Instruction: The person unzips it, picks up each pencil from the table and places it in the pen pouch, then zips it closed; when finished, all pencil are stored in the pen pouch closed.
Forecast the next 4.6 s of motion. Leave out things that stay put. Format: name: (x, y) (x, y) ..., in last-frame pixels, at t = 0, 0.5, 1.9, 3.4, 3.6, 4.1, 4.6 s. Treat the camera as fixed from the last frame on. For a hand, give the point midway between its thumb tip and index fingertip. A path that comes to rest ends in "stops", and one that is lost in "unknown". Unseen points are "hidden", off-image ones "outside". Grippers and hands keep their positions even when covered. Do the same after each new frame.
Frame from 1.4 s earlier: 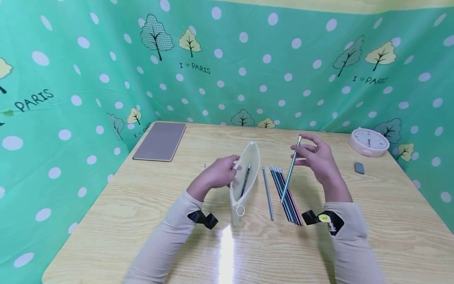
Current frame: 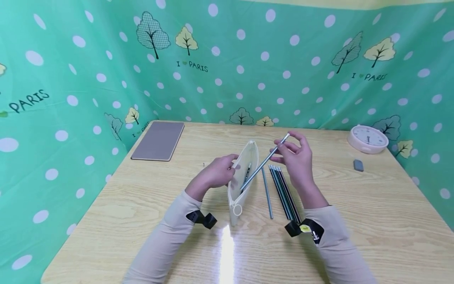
light blue pencil: (265, 163) (259, 167) (251, 170) (248, 179) stops
right hand: (282, 137) (272, 142) (255, 152) (281, 145) (285, 153) (282, 167) (279, 172)

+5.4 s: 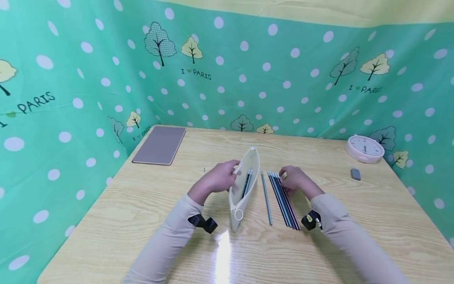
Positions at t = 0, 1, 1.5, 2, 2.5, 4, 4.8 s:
pink pencil: (289, 201) (288, 185) (279, 174) (279, 164) (271, 168) (259, 173) (254, 176)
right hand: (280, 181) (285, 160) (288, 151) (296, 145) (288, 146) (264, 158) (260, 160)

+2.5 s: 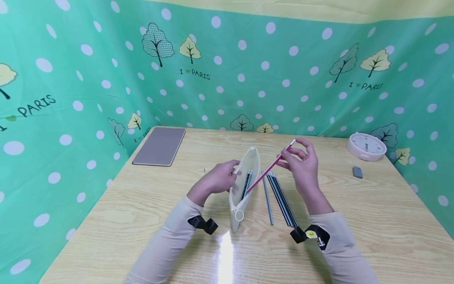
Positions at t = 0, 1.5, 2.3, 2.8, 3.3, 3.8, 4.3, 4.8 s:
pink pencil: (270, 167) (258, 173) (253, 176) (248, 183) stops
right hand: (287, 145) (263, 157) (260, 160) (264, 159) (274, 155) (277, 162) (277, 180) (278, 180)

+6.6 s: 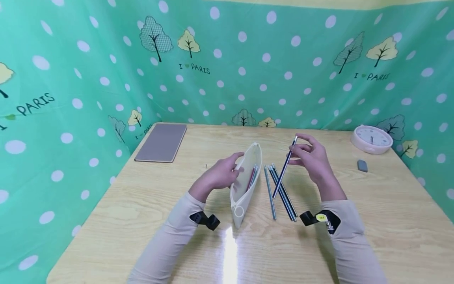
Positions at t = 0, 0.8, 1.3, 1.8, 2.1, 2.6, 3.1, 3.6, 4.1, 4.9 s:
dark blue pencil: (284, 167) (270, 160) (260, 168) (255, 169) (255, 170) (252, 173) (254, 179) stops
right hand: (292, 141) (286, 137) (273, 142) (264, 148) (262, 150) (260, 152) (261, 155) (273, 156) (278, 174) (283, 163)

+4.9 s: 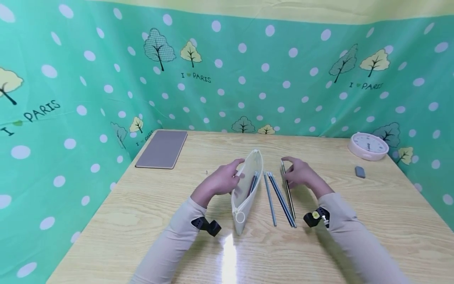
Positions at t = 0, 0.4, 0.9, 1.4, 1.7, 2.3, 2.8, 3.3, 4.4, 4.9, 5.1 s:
black pencil: (288, 190) (287, 176) (289, 169) (290, 162) (289, 160) (275, 162) (260, 171) (256, 174) (254, 174) (253, 183) (253, 183)
right hand: (282, 168) (290, 153) (295, 147) (302, 140) (303, 139) (292, 141) (273, 148) (263, 153) (259, 157) (264, 157) (271, 156)

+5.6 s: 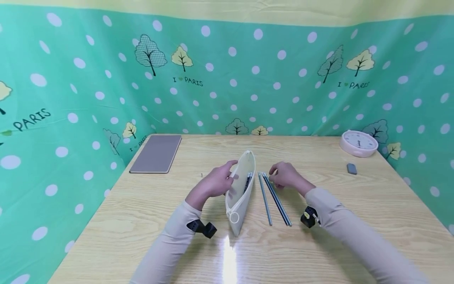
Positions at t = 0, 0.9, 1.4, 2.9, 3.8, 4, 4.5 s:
light blue pencil: (278, 200) (279, 181) (280, 165) (250, 173) (248, 174) (249, 174) (245, 184)
right hand: (269, 178) (275, 156) (292, 139) (258, 151) (253, 153) stops

